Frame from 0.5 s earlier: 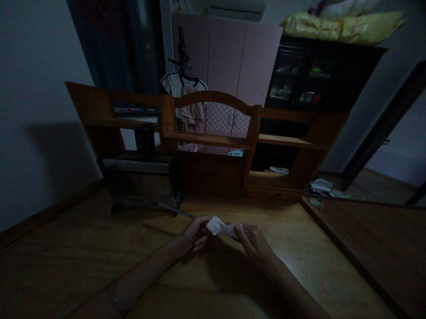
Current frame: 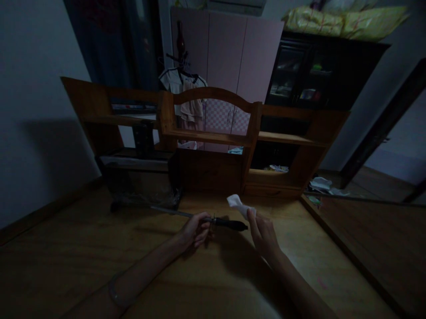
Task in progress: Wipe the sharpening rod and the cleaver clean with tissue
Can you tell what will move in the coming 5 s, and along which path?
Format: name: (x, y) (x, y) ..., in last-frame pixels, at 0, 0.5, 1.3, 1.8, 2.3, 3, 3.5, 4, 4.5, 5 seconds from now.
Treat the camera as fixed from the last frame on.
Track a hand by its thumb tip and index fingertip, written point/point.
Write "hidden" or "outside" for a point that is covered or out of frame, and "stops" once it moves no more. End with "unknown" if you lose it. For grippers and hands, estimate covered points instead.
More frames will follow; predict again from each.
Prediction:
sharpening rod with black handle: (201, 218) (197, 215) (193, 215) hidden hidden (198, 221) (199, 221) (199, 225) (200, 227) (200, 229)
white tissue: (238, 205) (218, 216) (244, 199) (222, 218) (223, 229) (226, 226) (239, 209) (226, 233) stops
left hand: (210, 215)/(202, 227) (206, 210)/(204, 219) (209, 208)/(205, 221) unknown
right hand: (250, 218)/(239, 212) (225, 235)/(213, 223) (251, 216)/(245, 200) (232, 228)/(222, 215) (230, 233)/(222, 221) (234, 227)/(229, 221) (248, 212)/(244, 210) (231, 230)/(224, 230) (230, 230)/(226, 237) (231, 228)/(222, 226)

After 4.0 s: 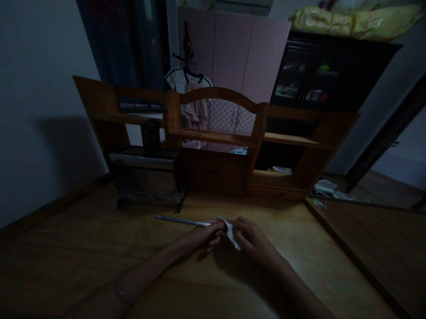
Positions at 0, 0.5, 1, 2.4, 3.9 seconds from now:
white tissue: (230, 233) (232, 237) (231, 235) (232, 235) (251, 212)
left hand: (225, 222)/(218, 235) (226, 225)/(219, 238) (227, 226)/(225, 235) (228, 227)/(229, 235) (222, 220)/(220, 231)
right hand: (235, 231)/(228, 231) (234, 230)/(230, 238) (235, 229)/(226, 226) (235, 231)/(230, 234) (259, 207)/(247, 200)

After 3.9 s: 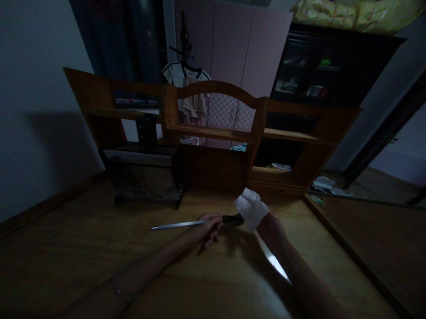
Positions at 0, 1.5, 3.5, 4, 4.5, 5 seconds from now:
sharpening rod with black handle: (199, 222) (213, 238) (214, 222) (210, 223) stops
white tissue: (250, 208) (235, 252) hidden (238, 244) (239, 242) (241, 238)
left hand: (221, 217)/(219, 228) (219, 233)/(209, 239) (220, 220)/(210, 228) (224, 223)/(214, 235) (226, 223)/(219, 240) (225, 222)/(221, 240)
right hand: (258, 204)/(246, 197) (228, 242)/(223, 243) unknown

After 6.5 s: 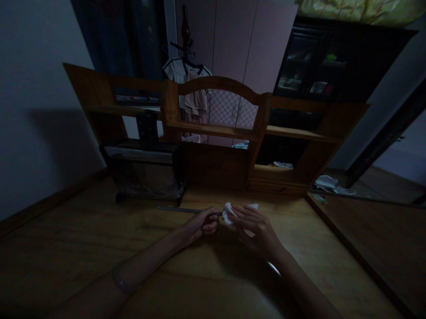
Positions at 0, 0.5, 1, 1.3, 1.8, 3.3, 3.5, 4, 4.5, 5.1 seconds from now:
white tissue: (233, 215) (233, 209) (243, 206) (248, 212) (248, 216) (242, 202) (244, 208) (253, 202) (230, 216) (234, 220)
left hand: (219, 209)/(211, 221) (216, 208)/(205, 219) (213, 207)/(203, 217) (213, 206)/(202, 217) (214, 207)/(203, 218) (210, 203)/(200, 215) (211, 205)/(203, 216) (216, 208)/(206, 219) stops
right hand: (239, 227)/(227, 215) (243, 219)/(233, 210) (250, 209)/(246, 205) (253, 205)/(246, 204) (251, 206)/(242, 207) (250, 205)/(244, 201) (255, 203)/(247, 203) (260, 203)/(252, 200) (239, 221)/(229, 213) (240, 227)/(231, 208)

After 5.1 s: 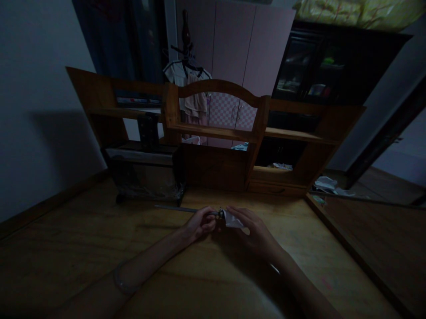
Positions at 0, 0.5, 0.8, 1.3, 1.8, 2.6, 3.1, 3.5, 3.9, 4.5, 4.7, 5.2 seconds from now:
sharpening rod with black handle: (202, 212) (203, 211) (202, 210) (203, 211) (200, 210) (200, 208) (209, 217) stops
white tissue: (234, 221) (231, 221) (231, 222) (231, 221) (229, 211) (250, 208) (250, 205) (239, 217) (235, 223) (246, 218) (251, 217) (261, 220)
left hand: (215, 209)/(208, 220) (215, 209)/(207, 220) (215, 208)/(207, 219) (214, 208)/(205, 217) (211, 206)/(203, 217) (209, 204)/(201, 215) (220, 214)/(212, 224) (222, 218)/(215, 224) (219, 215)/(213, 224) (223, 213)/(218, 222) (222, 211)/(216, 223) (222, 211)/(212, 224)
right hand: (240, 228)/(230, 209) (238, 230)/(229, 209) (235, 234)/(228, 210) (238, 227)/(227, 212) (241, 217)/(234, 214) (253, 206)/(249, 210) (255, 206)/(249, 206) (245, 211)/(240, 219) (244, 214)/(237, 218) (250, 212)/(248, 213) (254, 210)/(255, 213) (260, 205)/(265, 216)

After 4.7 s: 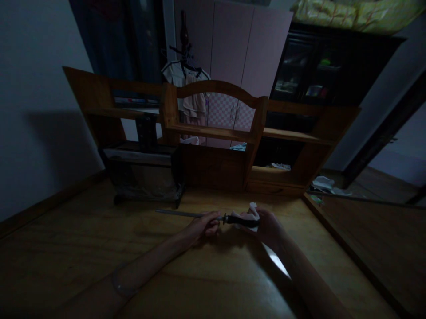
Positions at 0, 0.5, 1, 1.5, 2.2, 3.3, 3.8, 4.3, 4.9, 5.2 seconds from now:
sharpening rod with black handle: (207, 217) (208, 216) (208, 223) (209, 218) (206, 215) (200, 212) (200, 217) (203, 218) (207, 223) (208, 222)
white tissue: (250, 217) (259, 220) (245, 209) (237, 222) (235, 220) (253, 206) (252, 206) (254, 207) hidden hidden
left hand: (221, 211)/(214, 223) (220, 211)/(211, 224) (225, 225)/(220, 228) (224, 219)/(220, 223) (219, 211)/(222, 218) (218, 206)/(210, 219) (220, 209)/(217, 222) (222, 214)/(221, 224) (227, 222)/(231, 229) (226, 221)/(228, 229)
right hand: (253, 210)/(254, 213) (258, 205)/(263, 216) (254, 204)/(249, 205) (245, 212)/(238, 219) (242, 212)/(237, 221) (258, 202)/(255, 204) (258, 202)/(254, 203) (261, 202)/(257, 207) unknown

